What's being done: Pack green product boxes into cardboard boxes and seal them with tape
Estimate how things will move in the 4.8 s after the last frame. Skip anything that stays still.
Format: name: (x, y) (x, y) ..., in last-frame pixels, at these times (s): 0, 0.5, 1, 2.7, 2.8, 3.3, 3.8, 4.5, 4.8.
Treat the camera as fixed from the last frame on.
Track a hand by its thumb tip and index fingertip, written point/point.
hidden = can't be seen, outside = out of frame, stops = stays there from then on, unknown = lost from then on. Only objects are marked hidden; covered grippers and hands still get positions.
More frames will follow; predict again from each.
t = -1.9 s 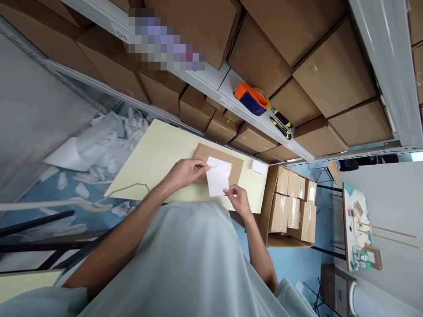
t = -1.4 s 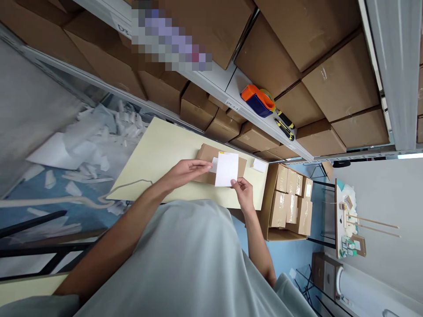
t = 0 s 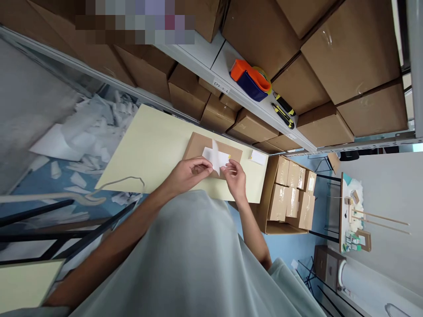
white adhesive label: (215, 158) (215, 167) (221, 179) (190, 162) (192, 161) (206, 167) (220, 168) (230, 179) (230, 179)
white label backing paper: hidden hidden (213, 165) hidden outside hidden hidden hidden hidden
left hand: (215, 169)/(211, 172) (217, 181)/(215, 183) (208, 180)/(205, 181) unknown
right hand: (223, 166)/(226, 164) (220, 180)/(218, 182) (234, 182)/(231, 183) (202, 167)/(204, 174) (205, 167)/(206, 173) (207, 186)/(203, 187) (214, 195)/(209, 194) (238, 177)/(236, 180) (239, 177)/(238, 181)

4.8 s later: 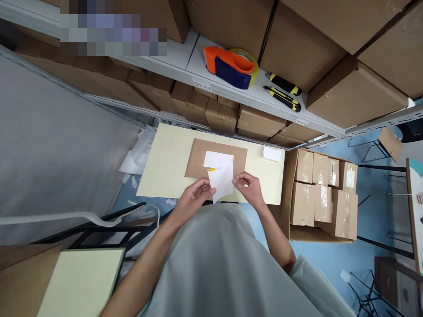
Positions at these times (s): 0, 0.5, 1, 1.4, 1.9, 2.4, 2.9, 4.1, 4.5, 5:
flat brown cardboard box: (216, 159) (216, 159) (216, 159) (216, 159) (216, 159) (216, 159) (216, 159) (216, 159) (217, 163) (189, 157)
white adhesive label: (221, 182) (205, 190) (217, 164) (218, 161) (218, 160) (218, 160) (218, 161) (221, 162) (219, 162) (188, 155)
left hand: (218, 188)/(213, 191) (209, 188)/(206, 185) (217, 170)/(214, 177) (219, 165)/(216, 171) (220, 166)/(217, 171) (221, 166)/(217, 170) (211, 167)/(213, 166) (212, 164)/(214, 150) (189, 162)/(181, 148) (159, 140)/(143, 128)
right hand: (232, 179)/(234, 183) (220, 200)/(216, 205) (225, 159)/(225, 160) (225, 152)/(223, 155) (223, 152)/(222, 155) (224, 152)/(223, 154) (226, 154)/(226, 150) (227, 167)/(231, 156) (238, 167)/(248, 159) (214, 144)/(228, 128)

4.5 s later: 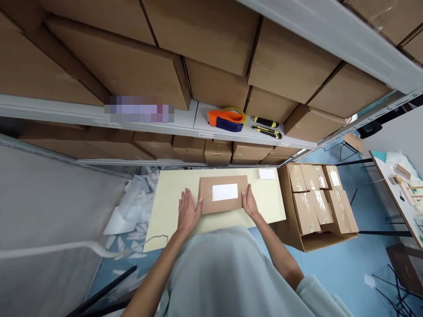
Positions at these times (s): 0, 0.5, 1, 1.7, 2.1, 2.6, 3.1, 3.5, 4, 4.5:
flat brown cardboard box: (223, 194) (198, 195) (197, 191) stops
white adhesive label: (225, 192) (198, 193) (200, 190) stops
orange and blue tape dispenser: (226, 119) (226, 119) (218, 115) (217, 160) (212, 192) (216, 210) (236, 213) (255, 212) (262, 218) (247, 230)
left hand: (200, 199)/(189, 188) (176, 186)/(158, 179) (202, 143)/(196, 129) (209, 181)/(212, 172) (210, 206)/(215, 199) (192, 211)/(196, 200) (219, 217)/(226, 208) (241, 224)/(246, 218) (250, 234)/(257, 233) (238, 234)/(236, 236)
right hand: (244, 191)/(249, 182) (220, 177)/(229, 161) (221, 124)/(225, 114) (213, 167)/(216, 163) (206, 200)/(211, 196) (208, 221)/(215, 213) (235, 226)/(236, 216) (253, 225)/(252, 219) (261, 228)/(260, 224) (252, 244)/(255, 234)

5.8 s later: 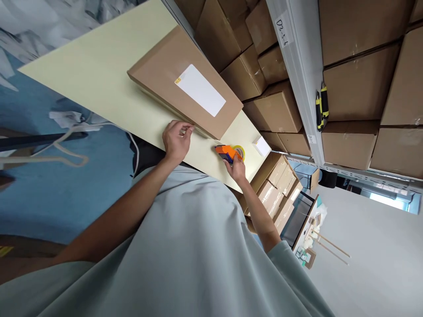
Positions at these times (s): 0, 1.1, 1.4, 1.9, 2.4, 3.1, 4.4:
flat brown cardboard box: (188, 86) (198, 80) (215, 89) (214, 91) (219, 102) (206, 117) (200, 129)
white adhesive label: (200, 90) (206, 86) (224, 94) (221, 98) (226, 108) (207, 115) (207, 132)
orange and blue tape dispenser: (230, 153) (227, 152) (216, 154) (215, 157) (248, 171) (220, 153) (242, 156)
left hand: (192, 128)/(192, 129) (221, 126)/(208, 111) (222, 125)/(215, 94) (240, 133)/(242, 121) (234, 144)/(237, 137) (227, 130)/(232, 115) (214, 162)/(220, 163)
right hand: (224, 160)/(233, 153) (219, 158)/(226, 156) (207, 162)/(214, 160) (209, 164)/(212, 160) (243, 176)/(245, 174) (222, 159)/(219, 157) (238, 163)/(241, 159)

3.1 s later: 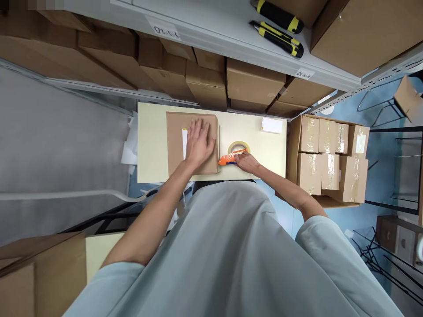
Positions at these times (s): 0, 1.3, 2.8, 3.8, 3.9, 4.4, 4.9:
flat brown cardboard box: (192, 144) (196, 154) (197, 147) (192, 150) (188, 151) (187, 154) (189, 157)
white adhesive label: (186, 144) (197, 154) (196, 145) (192, 150) (189, 150) (189, 154) (188, 156)
orange and blue tape dispenser: (235, 155) (254, 145) (257, 150) (244, 151) (242, 154) (239, 154) (244, 156)
left hand: (214, 138)/(211, 123) (228, 168)/(236, 164) (221, 176)/(226, 176) (222, 134)/(224, 126) (221, 139)/(223, 132) (224, 146)/(227, 139) (211, 133)/(210, 124)
right hand: (239, 160)/(237, 158) (253, 153)/(256, 147) (256, 158)/(260, 153) (245, 159)/(246, 152) (245, 158)/(244, 155) (240, 161)/(240, 157) (237, 163)/(244, 158)

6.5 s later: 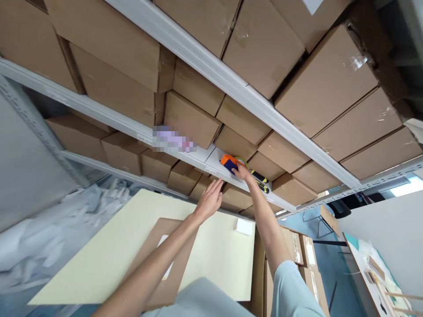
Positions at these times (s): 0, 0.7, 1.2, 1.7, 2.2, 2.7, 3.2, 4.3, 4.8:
flat brown cardboard box: (161, 262) (171, 261) (168, 261) (166, 262) (167, 262) (167, 262) (168, 262) (170, 260) (166, 262)
white adhesive label: (164, 255) (192, 249) (185, 254) (184, 255) (184, 255) (185, 255) (185, 254) (187, 255) (180, 257)
orange and blue tape dispenser: (231, 164) (238, 178) stops
left hand: (220, 193)/(225, 181) (184, 254)/(185, 236) (189, 261)/(192, 246) (188, 262)/(191, 246) (188, 262)/(191, 247) (189, 261)/(191, 247) stops
right hand: (233, 169)/(233, 165) (221, 234)/(219, 230) (196, 267)/(193, 267) (190, 268)/(190, 268) (186, 267)/(191, 270) (194, 268)/(194, 269) (206, 271)/(207, 273) (197, 261)/(192, 262) (193, 259)/(185, 260)

